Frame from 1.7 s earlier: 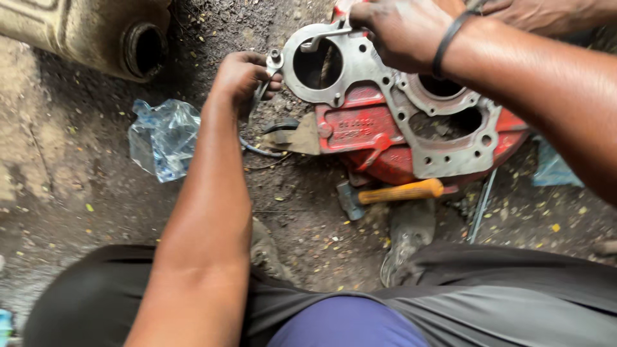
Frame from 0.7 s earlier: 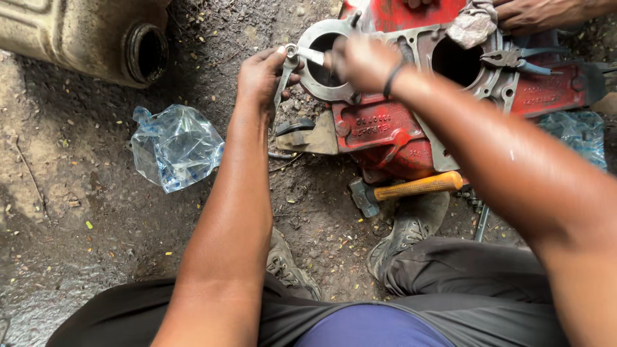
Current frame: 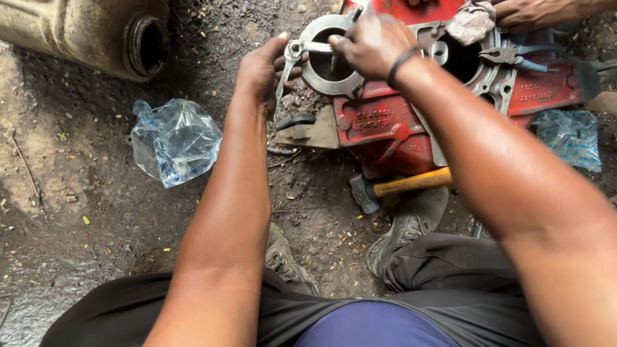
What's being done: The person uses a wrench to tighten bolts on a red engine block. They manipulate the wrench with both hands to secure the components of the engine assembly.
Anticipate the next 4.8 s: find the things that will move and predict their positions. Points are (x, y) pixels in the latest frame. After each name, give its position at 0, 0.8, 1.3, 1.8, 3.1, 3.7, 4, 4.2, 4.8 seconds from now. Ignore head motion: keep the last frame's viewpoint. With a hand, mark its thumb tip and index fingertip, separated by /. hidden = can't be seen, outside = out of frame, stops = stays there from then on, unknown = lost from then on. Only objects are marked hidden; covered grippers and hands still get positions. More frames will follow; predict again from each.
silver offset ring wrench: (333, 49) (286, 98) (344, 27) (348, 72) (363, 87) (337, 115) (327, 120) (324, 121) (321, 128)
silver open-end wrench: (281, 85) (284, 82) (285, 80) (286, 81) (285, 99) (283, 102) (284, 103) (285, 104) (276, 104)
left hand: (283, 35)/(297, 45) (289, 35)/(298, 45) (295, 44)/(300, 47) (292, 46)/(298, 50) (293, 83)/(298, 51) (293, 85)/(295, 54) (295, 85)/(299, 54) (297, 85)/(300, 53) (291, 87)/(294, 50)
right hand: (330, 39)/(355, 53) (280, 105)/(278, 113) (341, 25)/(362, 35) (346, 80)/(362, 84) (371, 94)/(377, 114) (342, 123)/(343, 143) (331, 133)/(329, 152) (326, 133)/(322, 151) (319, 130)/(314, 148)

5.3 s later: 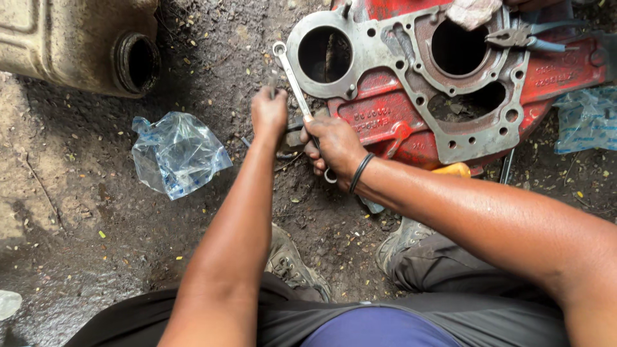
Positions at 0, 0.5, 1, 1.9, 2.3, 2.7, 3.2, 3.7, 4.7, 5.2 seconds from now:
silver offset ring wrench: (305, 110) (302, 99) (298, 102) (394, 38) (387, 39) (386, 35) (399, 40) stops
silver open-end wrench: (272, 95) (280, 87) (277, 86) (259, 69) (261, 63) (257, 59) (263, 58) (263, 59) (310, 80) (317, 89)
left hand: (281, 93)/(277, 93) (287, 91)/(283, 95) (285, 89)/(284, 95) (268, 59)/(270, 70) (273, 54)/(272, 62) (278, 49)/(277, 54) (272, 53)/(268, 69) (272, 56)/(268, 72) (307, 67)/(317, 70) (314, 68)/(325, 74)
right hand: (307, 118)/(306, 139) (305, 116)/(303, 135) (296, 114)/(293, 136) (396, 57)/(410, 52) (391, 58)/(405, 53) (387, 60)/(406, 52) (323, 99)/(332, 62) (327, 93)/(331, 67) (332, 98)/(332, 73) (323, 111)/(320, 113)

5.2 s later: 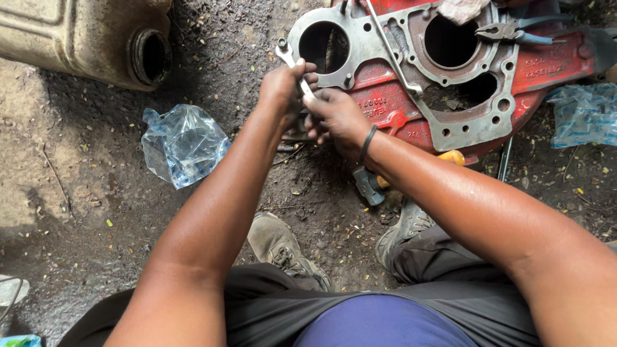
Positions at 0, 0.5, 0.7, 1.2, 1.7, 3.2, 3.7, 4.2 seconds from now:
silver open-end wrench: (303, 83) (310, 71) (319, 46) (278, 22) (255, 39) (316, 70) (308, 76) (308, 72)
left hand: (300, 62)/(311, 67) (275, 47)/(278, 66) (261, 42)/(269, 44) (275, 56)/(270, 49) (285, 63)/(281, 61) (262, 44)/(274, 52) (258, 47)/(270, 55) (255, 46)/(271, 61)
right hand: (307, 104)/(305, 106) (326, 93)/(327, 95) (347, 49)/(349, 51) (265, 4)/outside (196, 74)/(206, 45) (337, 81)/(335, 81) (334, 87)/(325, 92) (335, 83)/(325, 87)

